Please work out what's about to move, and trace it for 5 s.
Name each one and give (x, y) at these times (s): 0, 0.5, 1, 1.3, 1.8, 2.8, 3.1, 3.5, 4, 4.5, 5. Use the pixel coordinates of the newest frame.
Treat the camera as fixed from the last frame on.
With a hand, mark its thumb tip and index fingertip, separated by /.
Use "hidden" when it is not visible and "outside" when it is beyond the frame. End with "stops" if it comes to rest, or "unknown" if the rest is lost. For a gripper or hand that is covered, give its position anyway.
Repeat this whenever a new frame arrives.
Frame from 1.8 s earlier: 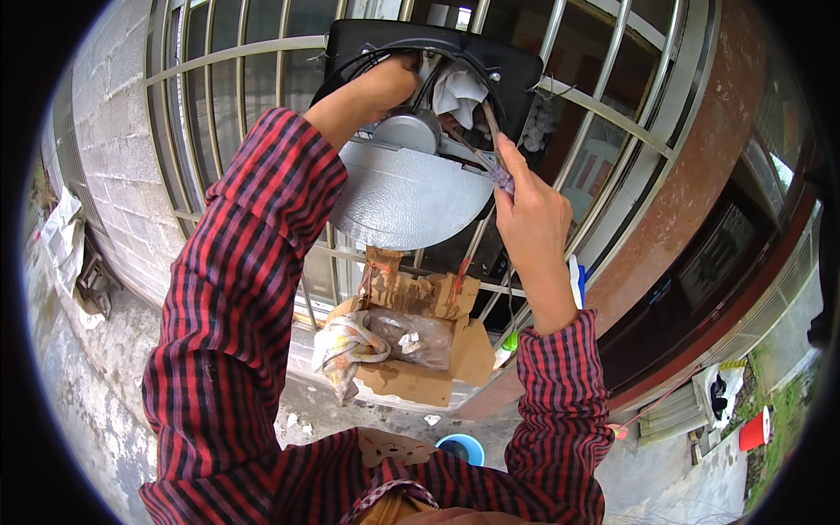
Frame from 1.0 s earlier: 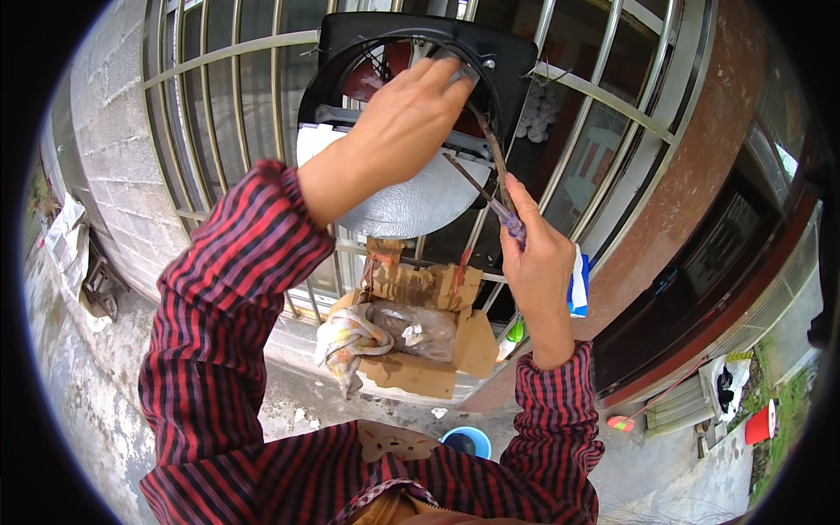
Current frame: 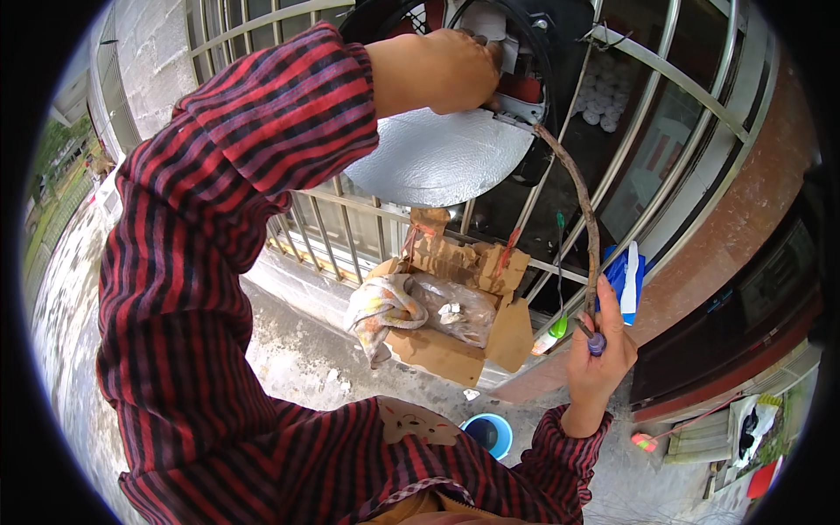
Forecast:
wooden stick and purple-handled screwdriver: (593, 269) (601, 256) (611, 272) (619, 280) (611, 269) (580, 211) (548, 156) (544, 122) (539, 138) (544, 143) (538, 166)
crumpled white tissue: (491, 34) (493, 31) (495, 28) (496, 25) (511, 38) (495, 37) (501, 40) (495, 33) (496, 43) (494, 47) (501, 80)
left hand: (484, 103)/(475, 70) (496, 107)/(485, 57) (491, 108)/(461, 74) (497, 100)/(482, 50) (496, 107)/(520, 43) (493, 108)/(489, 69) (489, 100)/(493, 86) (492, 112)/(486, 69) (488, 113)/(478, 86) (486, 94)/(482, 91) (490, 64)/(505, 66)
right hand: (584, 311)/(604, 277) (585, 309)/(604, 277) (591, 321)/(615, 290) (597, 328)/(623, 297) (592, 322)/(617, 288) (571, 251)/(591, 199) (548, 206)/(559, 135) (544, 172)/(555, 118) (540, 183)/(553, 126) (539, 194)/(557, 134) (535, 216)/(552, 152)

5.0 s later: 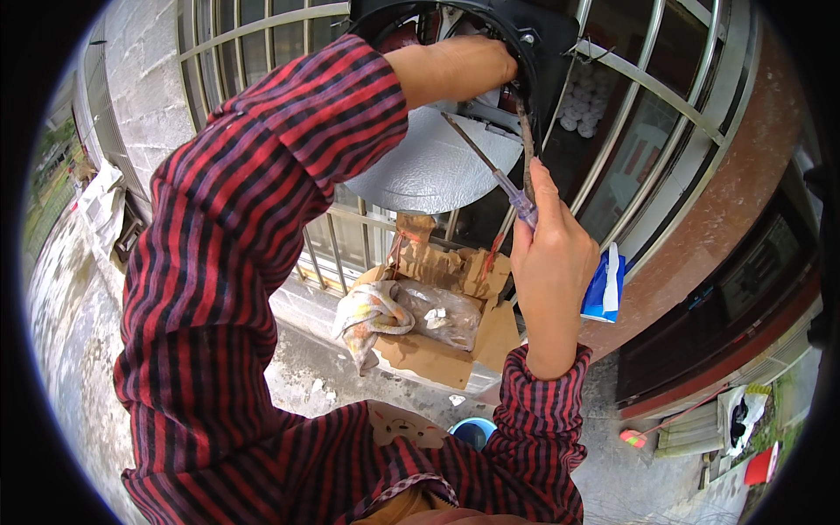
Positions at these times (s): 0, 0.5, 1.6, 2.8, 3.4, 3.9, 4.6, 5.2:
wooden stick and purple-handled screwdriver: (525, 173) (528, 204) (518, 140) (521, 155) (559, 269) (583, 284) (582, 291) (597, 284)
crumpled white tissue: (488, 92) hidden (469, 42) (489, 64) (479, 52) (472, 45) (494, 64) (511, 79)
left hand: (478, 76)/(492, 79) (480, 69)/(481, 64) (455, 67)/(487, 53) (463, 63)/(481, 43) (482, 61)/(481, 57) (492, 76)/(513, 71) (493, 68)/(499, 57) (498, 57)/(506, 47)
right hand: (521, 220)/(539, 160) (525, 242)/(542, 185) (519, 188)/(533, 136) (522, 204)/(537, 149) (545, 324)/(569, 277) (563, 342)/(590, 299) (565, 339)/(591, 305) (578, 338)/(599, 306)

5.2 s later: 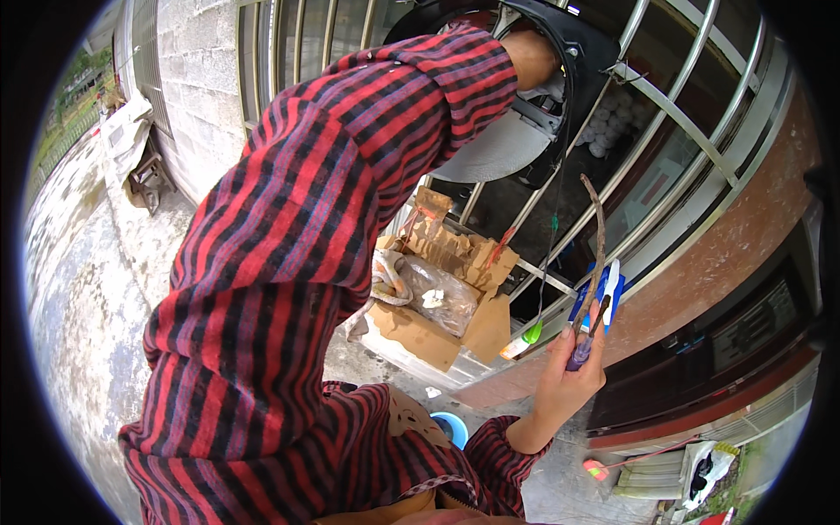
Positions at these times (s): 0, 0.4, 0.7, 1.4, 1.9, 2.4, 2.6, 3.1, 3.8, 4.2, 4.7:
wooden stick and purple-handled screwdriver: (596, 282) (590, 280) (584, 275) (575, 288) (577, 293) (589, 284) (592, 283) (592, 284) (583, 290) (585, 297) (580, 292)
left hand: (543, 64)/(552, 57) (538, 66)/(549, 55) (535, 69)/(539, 61) (536, 73)/(545, 71) (537, 84)/(538, 69) (545, 76)/(547, 69) (547, 78)/(551, 69) (542, 80)/(551, 69) (541, 92)/(543, 87) (532, 75)/(541, 69) (532, 75)/(532, 75)
right hand: (570, 330)/(595, 303) (566, 330)/(591, 302) (560, 329)/(586, 299) (552, 336)/(578, 309) (556, 337)/(581, 311) (563, 333)/(589, 307) (564, 334)/(591, 308) (564, 337)/(590, 310) (558, 343)/(582, 315) stops

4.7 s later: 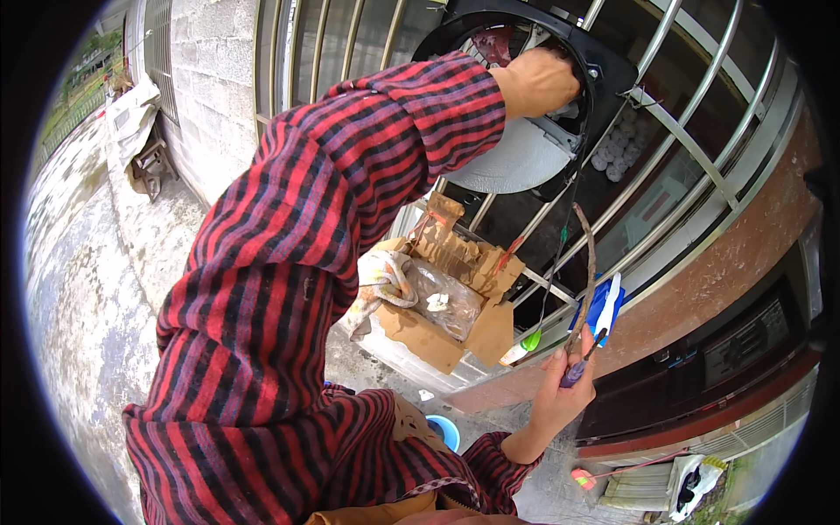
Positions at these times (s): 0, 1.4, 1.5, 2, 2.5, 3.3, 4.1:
wooden stick and purple-handled screwdriver: (587, 302) (583, 276) (583, 278) (583, 279) (594, 299) (582, 292) (578, 288)
crumpled white tissue: (567, 108) hidden hidden (561, 65) (568, 84) (563, 77) (546, 56)
left hand: (553, 93)/(552, 92) (554, 104)/(561, 72) (553, 104)/(558, 82) (548, 109)/(551, 104) (547, 113)/(548, 108) (550, 110)/(554, 105) (550, 101)/(552, 94)
right hand: (562, 350)/(587, 326) (560, 323)/(583, 301) (561, 322)/(584, 299) (558, 326)/(582, 303) (566, 348)/(592, 324) (558, 338)/(582, 315) (555, 335)/(578, 312)

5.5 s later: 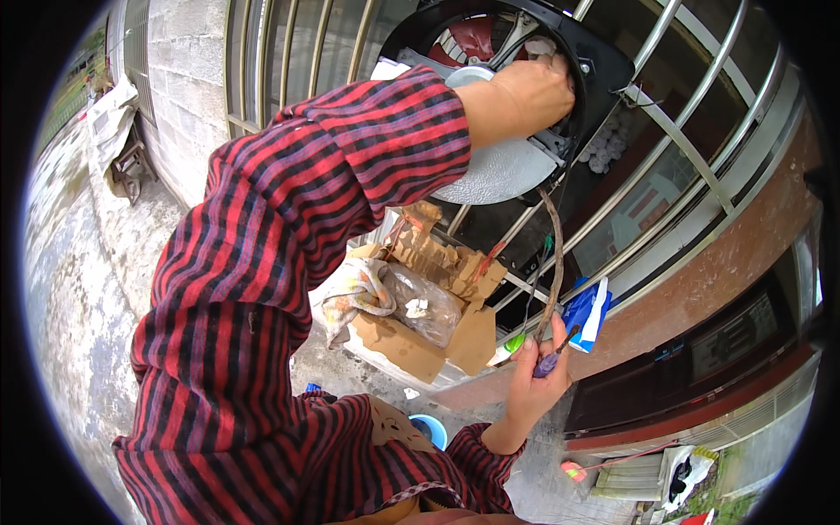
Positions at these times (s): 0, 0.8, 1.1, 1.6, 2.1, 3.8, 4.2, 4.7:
wooden stick and purple-handled screwdriver: (554, 295) (545, 300) (547, 302) (536, 301) (527, 295) (529, 288) (535, 300) (534, 307)
crumpled white tissue: (539, 49) (542, 50) (506, 48) (464, 69) (470, 24) hidden hidden hidden
left hand: (542, 99)/(546, 86) (531, 87)/(561, 60) (474, 54)/(496, 20) (454, 64)/(460, 45) (477, 22)/(472, 17) (480, 33)/(480, 28) (487, 22)/(487, 21) (482, 37)/(488, 27)
right hand: (532, 342)/(555, 316) (525, 342)/(549, 317) (525, 344)/(550, 320) (510, 344)/(539, 318) (504, 341)/(531, 314) (504, 332)/(533, 309) (509, 341)/(539, 319) (510, 346)/(536, 324)

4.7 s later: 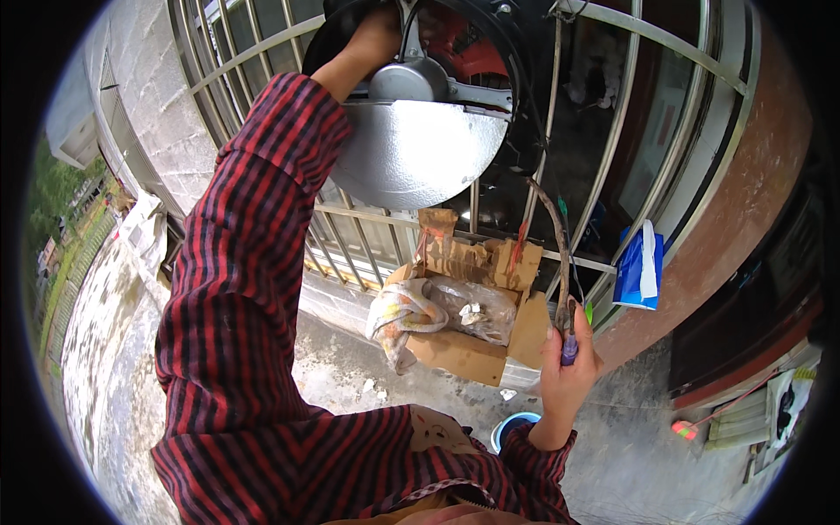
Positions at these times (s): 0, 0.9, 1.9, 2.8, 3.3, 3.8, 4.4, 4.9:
wooden stick and purple-handled screwdriver: (564, 282) (560, 275) (578, 267) (573, 268) (584, 287) (580, 350) (587, 373) (599, 348)
crumpled white tissue: hidden hidden hidden (353, 105) (387, 236) (412, 281) (463, 325) (491, 339)
left hand: (413, 33)/(415, 21) (390, 9)/(417, 9) (413, 21)/(415, 9) (355, 136)/(353, 82) (396, 261)/(393, 242) (420, 307)/(421, 286) (454, 333)/(465, 297) (458, 333)/(454, 328)
right hand: (551, 332)/(571, 301) (548, 326)/(567, 296) (566, 328)/(584, 296) (554, 332)/(575, 299) (551, 350)/(565, 335) (497, 364)/(528, 364) (465, 345)/(496, 354) (507, 346)/(536, 326)

